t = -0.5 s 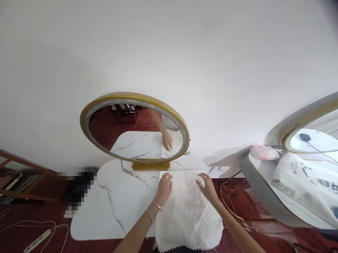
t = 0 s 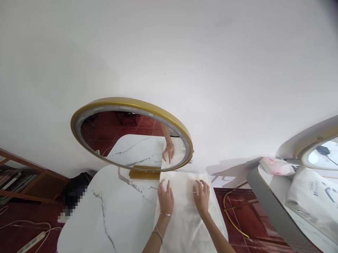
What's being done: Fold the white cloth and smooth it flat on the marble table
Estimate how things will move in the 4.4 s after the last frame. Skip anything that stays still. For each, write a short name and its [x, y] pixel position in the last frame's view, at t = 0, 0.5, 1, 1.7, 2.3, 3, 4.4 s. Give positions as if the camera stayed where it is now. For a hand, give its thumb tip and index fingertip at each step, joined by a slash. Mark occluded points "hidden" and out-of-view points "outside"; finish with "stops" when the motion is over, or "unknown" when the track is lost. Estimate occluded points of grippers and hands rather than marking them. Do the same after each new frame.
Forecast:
white cloth with scalloped edge: [185, 211] [184, 203] [196, 204] [178, 225] [165, 220] [110, 201] [174, 231]
left hand: [169, 190]/[169, 181] [180, 176]/[173, 169] [196, 180]/[197, 171] [162, 210]/[163, 201] [161, 202]/[158, 190] [117, 181]/[122, 172] [154, 202]/[157, 197]
right hand: [196, 189]/[195, 183] [182, 181]/[183, 171] [198, 183]/[198, 173] [184, 218]/[190, 205] [173, 203]/[175, 195] [119, 185]/[121, 174] [188, 213]/[193, 206]

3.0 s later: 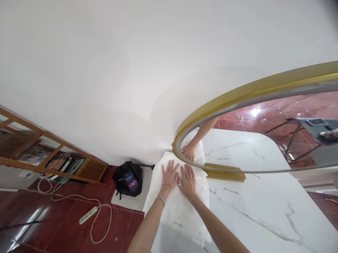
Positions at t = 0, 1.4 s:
white cloth with scalloped edge: [177, 195] [267, 238]
left hand: [176, 173]/[179, 164] [230, 201]/[230, 195]
right hand: [180, 178]/[181, 166] [284, 221]/[282, 212]

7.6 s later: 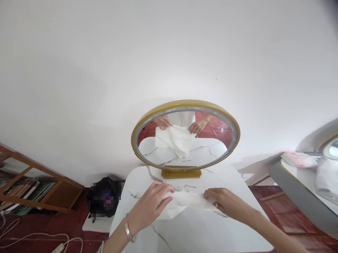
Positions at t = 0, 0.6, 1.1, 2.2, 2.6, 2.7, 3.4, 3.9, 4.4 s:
white cloth with scalloped edge: [185, 202] [212, 215] [258, 223] [220, 197] [219, 189] [220, 190] [236, 213] [230, 205] [213, 208]
left hand: [169, 197]/[174, 194] [175, 204]/[169, 205] [210, 210]/[200, 210] [209, 176]/[203, 167] [210, 168]/[207, 164] [213, 168]/[213, 162] [236, 220]/[232, 204] [205, 183]/[206, 179] [204, 190]/[197, 179]
right hand: [212, 198]/[206, 202] [247, 204]/[248, 206] unknown

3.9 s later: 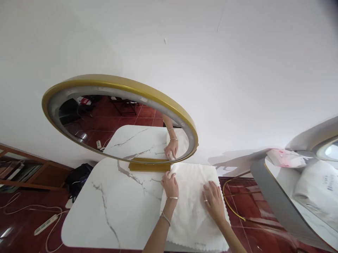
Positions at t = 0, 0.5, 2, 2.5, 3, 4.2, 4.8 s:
white cloth with scalloped edge: [193, 203] [174, 205] [103, 201] [117, 219] [192, 215] [185, 209] [191, 138]
left hand: [172, 179]/[176, 175] [170, 186]/[166, 174] [96, 193]/[94, 185] [108, 216]/[105, 205] [186, 209]/[183, 192] [164, 192]/[166, 187] [191, 136]/[200, 130]
right hand: [203, 194]/[204, 186] [179, 193]/[179, 181] [105, 190]/[105, 184] [114, 235]/[112, 216] [190, 222]/[194, 205] [191, 192]/[189, 191] [200, 150]/[208, 146]

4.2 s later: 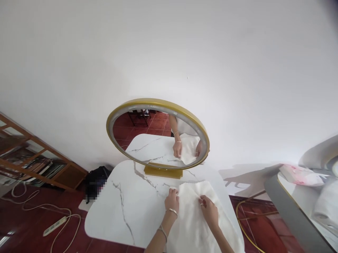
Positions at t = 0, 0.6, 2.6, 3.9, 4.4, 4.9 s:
white cloth with scalloped edge: [196, 216] [204, 143] [144, 159] [130, 125] [153, 169] [141, 141]
left hand: [176, 197]/[177, 192] [205, 140]/[212, 136] [134, 163]/[134, 160] [113, 134]/[101, 129] [141, 170]/[141, 166] [132, 149]/[125, 144]
right hand: [202, 200]/[200, 199] [212, 154]/[218, 152] [128, 140]/[138, 140] unknown

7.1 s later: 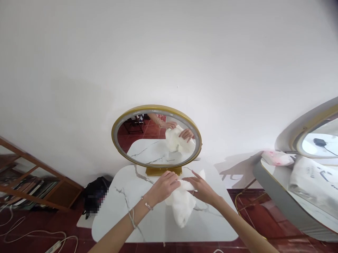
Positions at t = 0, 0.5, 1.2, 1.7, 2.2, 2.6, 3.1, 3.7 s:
white cloth with scalloped edge: [182, 198] [175, 209] [195, 219] [193, 212] [197, 200] [195, 188] [209, 192] [205, 216]
left hand: [174, 182]/[175, 188] [156, 193]/[164, 189] [170, 176]/[173, 170] [174, 184]/[177, 185] [186, 180]/[185, 171] [186, 172]/[184, 166] [203, 174]/[204, 165] [195, 210]/[198, 199]
right hand: [190, 189]/[181, 180] [210, 221]/[212, 214] [225, 180]/[222, 178] [211, 197]/[207, 189] [202, 189]/[196, 177] [190, 173]/[186, 166] [205, 173]/[202, 167] [212, 223]/[210, 207]

